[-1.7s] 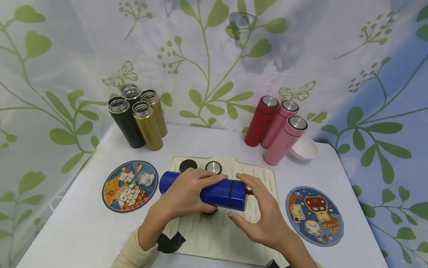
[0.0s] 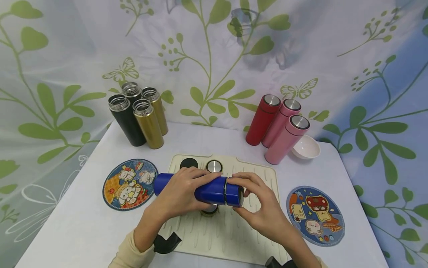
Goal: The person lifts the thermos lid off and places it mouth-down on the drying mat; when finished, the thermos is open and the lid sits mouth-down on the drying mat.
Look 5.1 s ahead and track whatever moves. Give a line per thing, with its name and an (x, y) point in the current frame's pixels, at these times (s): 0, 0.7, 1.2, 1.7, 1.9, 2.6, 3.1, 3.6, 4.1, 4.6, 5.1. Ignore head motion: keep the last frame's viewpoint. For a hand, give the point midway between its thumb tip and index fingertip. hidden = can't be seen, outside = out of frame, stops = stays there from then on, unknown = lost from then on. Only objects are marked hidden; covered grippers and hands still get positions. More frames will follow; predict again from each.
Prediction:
blue thermos body: (190, 188) (187, 179) (182, 170) (177, 167) (174, 166) (174, 153) (172, 132) (176, 121) stops
blue thermos lid: (234, 194) (245, 184) (240, 181) (240, 173) stops
left hand: (220, 192) (207, 179) (191, 169) (187, 166) (185, 165) (180, 149) (173, 124) (176, 114) (174, 110) (172, 107) (170, 109)
right hand: (233, 196) (246, 188) (242, 181) (241, 172) (240, 172) (252, 178) (258, 210) stops

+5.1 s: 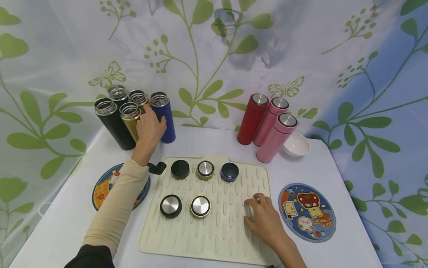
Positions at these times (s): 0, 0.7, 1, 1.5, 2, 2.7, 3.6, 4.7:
red thermos body: (251, 124) (251, 124) (251, 124) (251, 124) (251, 124) (251, 124) (251, 126) (236, 128)
red thermos lid: (259, 102) (259, 102) (259, 102) (259, 102) (259, 102) (259, 102) (259, 104) (249, 115)
left hand: (158, 111) (159, 111) (158, 110) (159, 117) (189, 124) (237, 122) (256, 114) (246, 129)

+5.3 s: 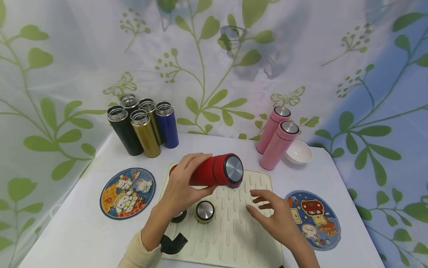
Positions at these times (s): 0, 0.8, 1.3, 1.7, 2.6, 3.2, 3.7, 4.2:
red thermos body: (199, 172) (181, 205) (182, 210) (184, 205) (186, 205) (175, 194) (162, 176) (154, 163)
red thermos lid: (228, 170) (224, 202) (222, 206) (228, 203) (230, 206) (236, 205) (232, 214) (232, 214)
left hand: (217, 172) (212, 205) (211, 209) (214, 206) (214, 206) (194, 193) (170, 177) (161, 161)
right hand: (251, 201) (224, 195) (221, 208) (225, 197) (225, 195) (231, 210) (230, 215) (231, 213)

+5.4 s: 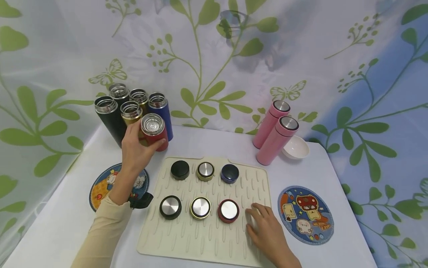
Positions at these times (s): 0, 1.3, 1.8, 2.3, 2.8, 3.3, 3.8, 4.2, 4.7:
left hand: (156, 129) (156, 124) (155, 123) (154, 133) (198, 138) (239, 143) (268, 141) (280, 138) (282, 142)

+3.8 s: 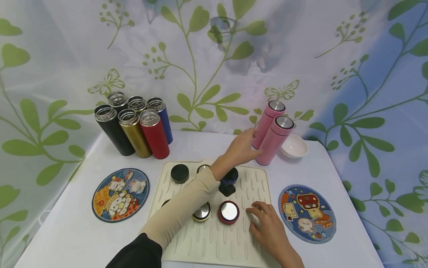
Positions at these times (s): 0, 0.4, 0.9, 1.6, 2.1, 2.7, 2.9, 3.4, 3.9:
pink thermos body: (271, 145) (272, 145) (273, 147) (273, 150) (261, 148) (236, 163) (218, 172) (205, 188) (200, 198)
pink thermos lid: (283, 125) (283, 125) (285, 129) (280, 132) (280, 119) (266, 153) (258, 164) (248, 186) (242, 198)
left hand: (264, 141) (276, 137) (279, 142) (280, 143) (272, 139) (251, 162) (242, 172) (230, 189) (226, 200)
right hand: (252, 218) (252, 217) (252, 217) (253, 218) (253, 218) (253, 218) (254, 213) (261, 189) (237, 196)

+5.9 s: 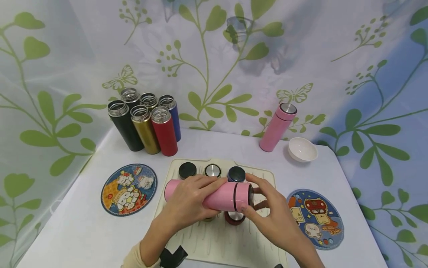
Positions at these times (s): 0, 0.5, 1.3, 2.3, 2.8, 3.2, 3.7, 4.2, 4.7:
pink thermos body: (200, 194) (201, 196) (202, 197) (200, 187) (196, 178) (194, 173) (187, 170) (189, 159) (190, 140)
pink thermos lid: (244, 197) (246, 201) (247, 203) (261, 195) (263, 187) (261, 183) stops
left hand: (227, 197) (228, 199) (228, 199) (211, 188) (204, 179) (199, 174) (195, 170) (196, 159) (194, 139)
right hand: (245, 190) (241, 206) (242, 204) (261, 195) (262, 189) (260, 182) (260, 179) (268, 184) (260, 217)

